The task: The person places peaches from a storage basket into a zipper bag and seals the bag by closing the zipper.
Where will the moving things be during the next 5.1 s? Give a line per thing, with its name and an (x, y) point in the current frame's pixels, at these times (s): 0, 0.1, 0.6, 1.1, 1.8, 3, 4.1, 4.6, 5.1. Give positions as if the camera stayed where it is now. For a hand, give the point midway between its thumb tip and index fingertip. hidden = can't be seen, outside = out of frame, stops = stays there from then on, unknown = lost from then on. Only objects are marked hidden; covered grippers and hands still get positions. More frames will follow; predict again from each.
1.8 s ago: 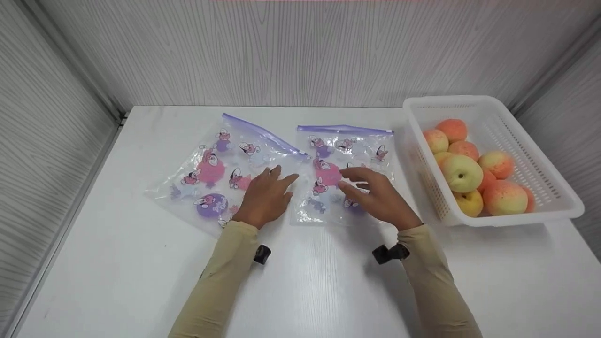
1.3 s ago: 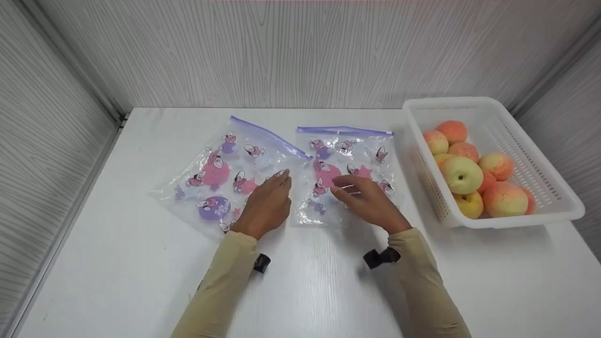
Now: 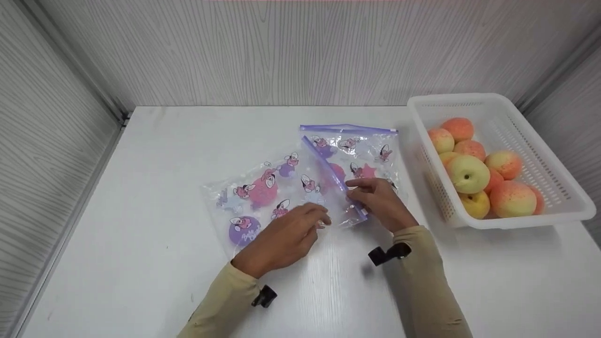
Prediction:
clear printed zipper bag with purple seal: (280, 197) (279, 197) (277, 206) (281, 205) (280, 206) (282, 210) (274, 207) (292, 190) (301, 192)
left hand: (319, 219) (321, 205) (326, 187) (330, 183) (327, 178) (331, 179) (321, 182) (291, 168) (268, 167)
right hand: (342, 185) (340, 186) (334, 188) (334, 178) (332, 173) (329, 178) (329, 184) (346, 176) (363, 173)

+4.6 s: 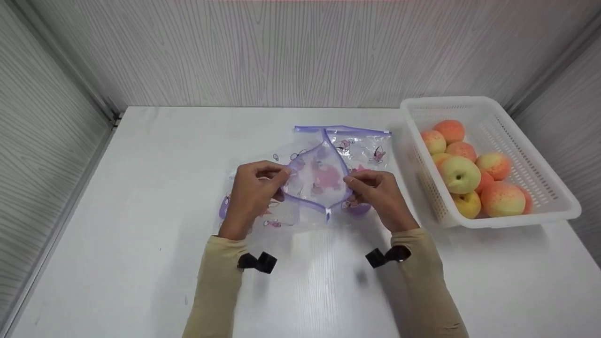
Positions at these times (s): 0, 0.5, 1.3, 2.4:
left hand: (286, 168) (263, 167) (288, 171) unknown
right hand: (341, 176) (357, 173) (347, 179) unknown

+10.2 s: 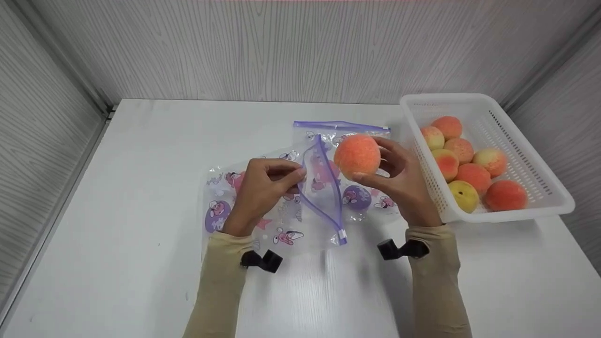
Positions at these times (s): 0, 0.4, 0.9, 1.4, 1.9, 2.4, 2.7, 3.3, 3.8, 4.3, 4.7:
large orange-pink peach: (357, 157) (349, 163) (342, 168) hidden hidden hidden hidden hidden hidden hidden hidden
yellow peach: (463, 196) (463, 196) (463, 196) (463, 196) (463, 196) (463, 196) (463, 196) (463, 193) (463, 194) (477, 176) (466, 140)
right hand: (357, 152) (347, 159) (340, 164) (342, 164) (397, 143) (474, 135) (463, 163) (455, 191) (450, 194) (469, 165) (459, 133)

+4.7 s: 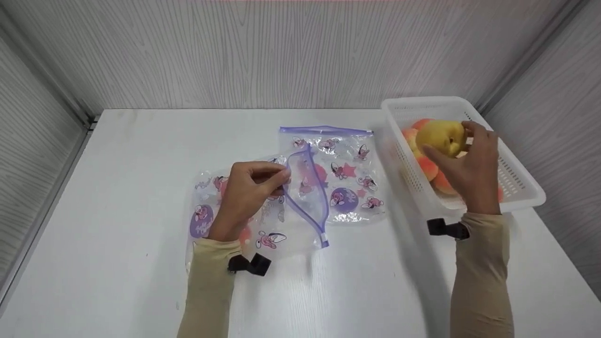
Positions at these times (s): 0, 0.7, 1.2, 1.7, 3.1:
yellow peach: (440, 139) (340, 152) (334, 155) (333, 155) hidden
right hand: (436, 133) (342, 149) (336, 153) (335, 154) unknown

